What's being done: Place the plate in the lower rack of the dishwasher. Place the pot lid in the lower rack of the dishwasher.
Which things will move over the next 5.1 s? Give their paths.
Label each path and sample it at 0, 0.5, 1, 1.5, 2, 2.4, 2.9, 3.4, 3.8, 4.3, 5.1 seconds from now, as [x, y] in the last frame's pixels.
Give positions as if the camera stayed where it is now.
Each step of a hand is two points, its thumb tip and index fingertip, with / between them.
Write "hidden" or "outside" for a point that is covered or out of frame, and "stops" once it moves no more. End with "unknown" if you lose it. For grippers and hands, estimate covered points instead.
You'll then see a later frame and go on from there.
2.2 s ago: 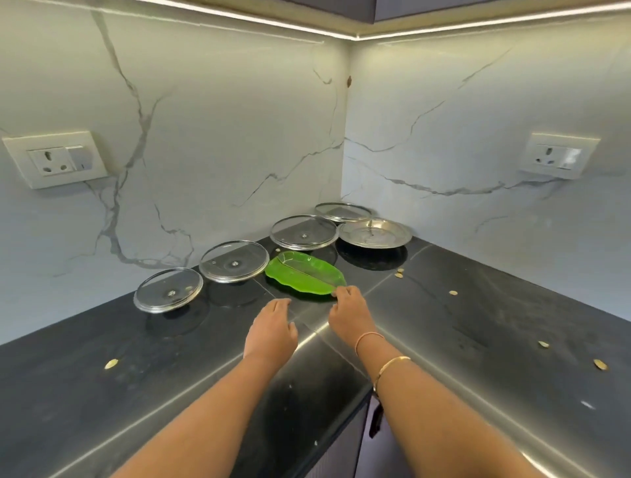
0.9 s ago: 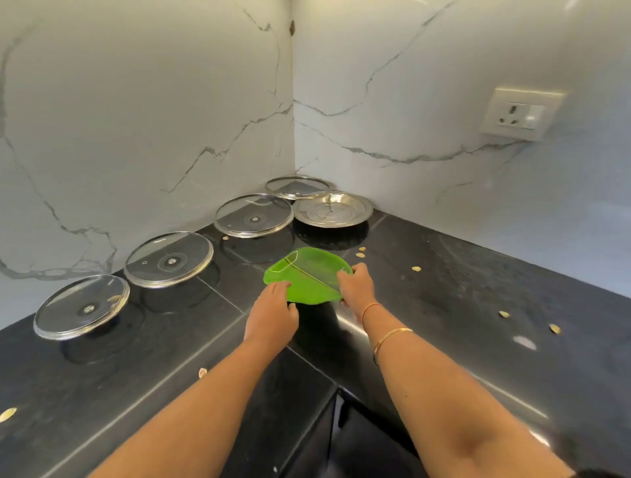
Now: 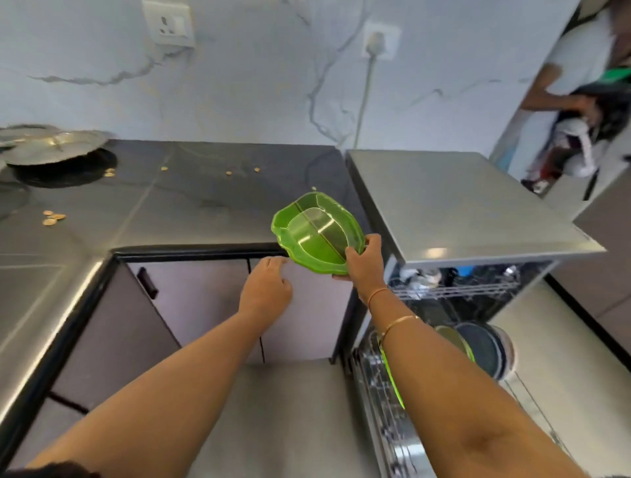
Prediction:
green leaf-shaped plate: [317, 234] [502, 373] [501, 397] [506, 403] [569, 407] [560, 412] [557, 417] [557, 425] [557, 426] [553, 417] [553, 417]
left hand: [281, 277]/[282, 255] [423, 394]/[414, 370] [425, 408]/[419, 389] [448, 429]/[444, 414] [521, 438]/[515, 423] [523, 437]/[519, 422] [525, 443]/[521, 429] [527, 447]/[523, 432] [523, 448]/[519, 433] [515, 441]/[511, 426] [437, 400]/[425, 394]
right hand: [349, 252]/[355, 242] [501, 366]/[510, 362] [505, 420]/[503, 385] [509, 445]/[509, 405] [571, 450]/[568, 420] [564, 451]/[555, 418] [565, 442]/[554, 418] [566, 463]/[563, 461] [561, 468]/[570, 468] [560, 454]/[569, 442] [440, 397]/[423, 385]

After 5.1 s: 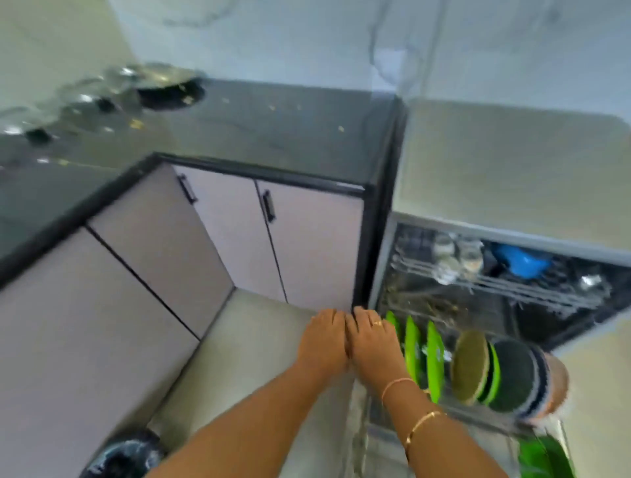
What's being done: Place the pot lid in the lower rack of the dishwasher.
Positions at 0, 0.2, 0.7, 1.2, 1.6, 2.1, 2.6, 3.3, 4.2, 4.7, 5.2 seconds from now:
stainless steel lid: [166, 77] [166, 77] [166, 77] [166, 77] [166, 77] [163, 75] [172, 77] [197, 57] [341, 204] [493, 388] [535, 460]
left hand: [344, 344]/[344, 339] [261, 278]/[266, 254] [130, 156]/[129, 134] [128, 104]/[123, 91] [142, 83]/[135, 73] [145, 88]/[141, 81] [155, 93]/[150, 85] [198, 94]/[202, 90] [341, 290]/[354, 244] outside/[511, 436] outside/[519, 456]
right hand: [355, 346]/[350, 333] [281, 302]/[276, 273] [153, 153]/[145, 140] [161, 89]/[159, 85] [167, 77]/[168, 76] [169, 83]/[175, 89] [186, 77]/[187, 76] [222, 53]/[217, 54] [385, 195]/[376, 215] [531, 435]/[525, 410] outside

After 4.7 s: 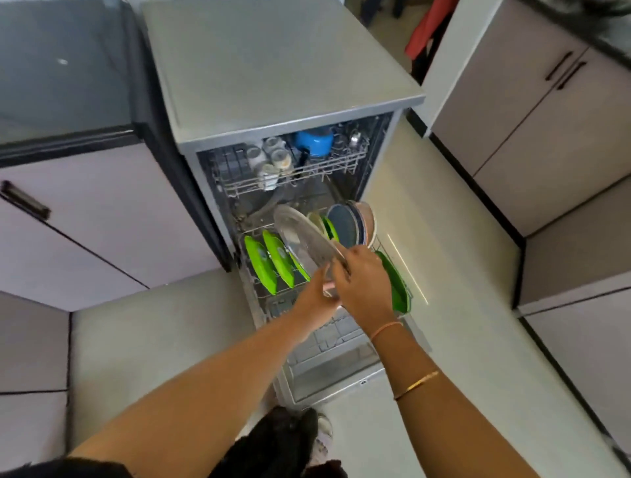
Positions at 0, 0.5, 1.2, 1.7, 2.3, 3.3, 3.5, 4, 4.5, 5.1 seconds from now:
stainless steel lid: [310, 246] [363, 271] [387, 274] stops
left hand: [345, 299]/[336, 267] [358, 299]/[358, 275] [381, 301]/[380, 284] [387, 302]/[384, 286] [382, 291]/[379, 273] [49, 303]/[23, 264] outside outside outside outside
right hand: [335, 259]/[331, 247] [378, 286]/[376, 278] [397, 276]/[396, 273] [397, 284]/[399, 279] [400, 275]/[411, 253] [27, 290]/outside outside outside outside outside

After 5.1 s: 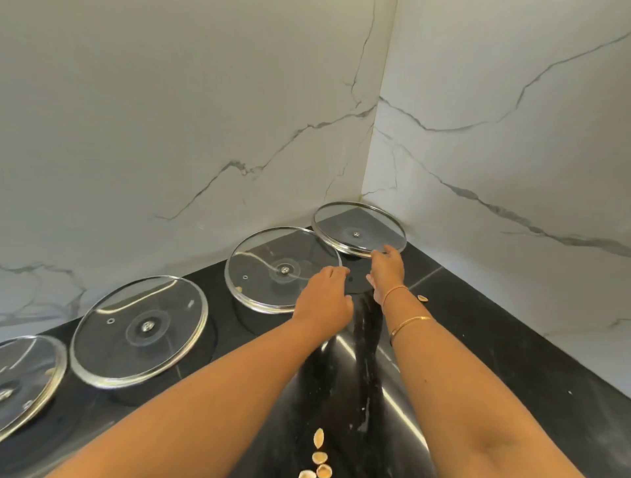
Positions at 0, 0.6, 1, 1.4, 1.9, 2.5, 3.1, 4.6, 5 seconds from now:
glass pot lid with steel rim: [359, 230] [371, 241] [412, 300] [418, 471] hidden hidden hidden hidden hidden
left hand: [347, 291]/[347, 264] [354, 295]/[354, 265] [344, 341]/[345, 301] outside unknown
right hand: [374, 255]/[377, 246] [388, 250]/[401, 242] [435, 306]/[453, 295] outside/[560, 455] unknown

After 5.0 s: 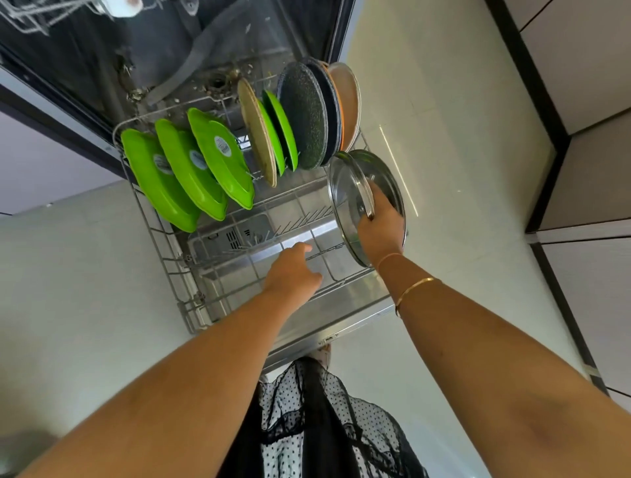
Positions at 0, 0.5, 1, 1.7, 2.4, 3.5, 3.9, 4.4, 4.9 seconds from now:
glass pot lid with steel rim: [352, 209] [351, 213] [333, 220] hidden hidden hidden hidden hidden hidden
left hand: [316, 272]/[309, 244] [319, 267]/[313, 238] [315, 271]/[307, 246] [269, 232]/[256, 201] unknown
right hand: [370, 214]/[369, 178] [370, 218]/[369, 182] [347, 224]/[341, 188] [301, 200]/[310, 159] unknown

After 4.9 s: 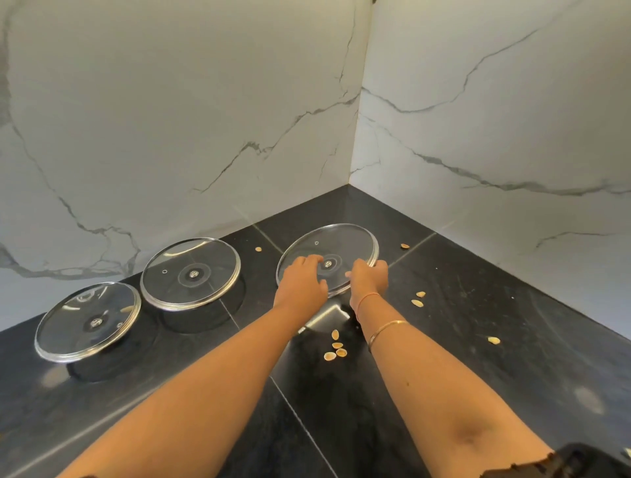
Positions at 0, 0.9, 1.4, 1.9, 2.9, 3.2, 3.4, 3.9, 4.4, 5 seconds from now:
large glass pot lid with steel rim: [327, 261] outside hidden hidden hidden hidden hidden hidden hidden hidden
left hand: [322, 278]/[320, 257] outside unknown

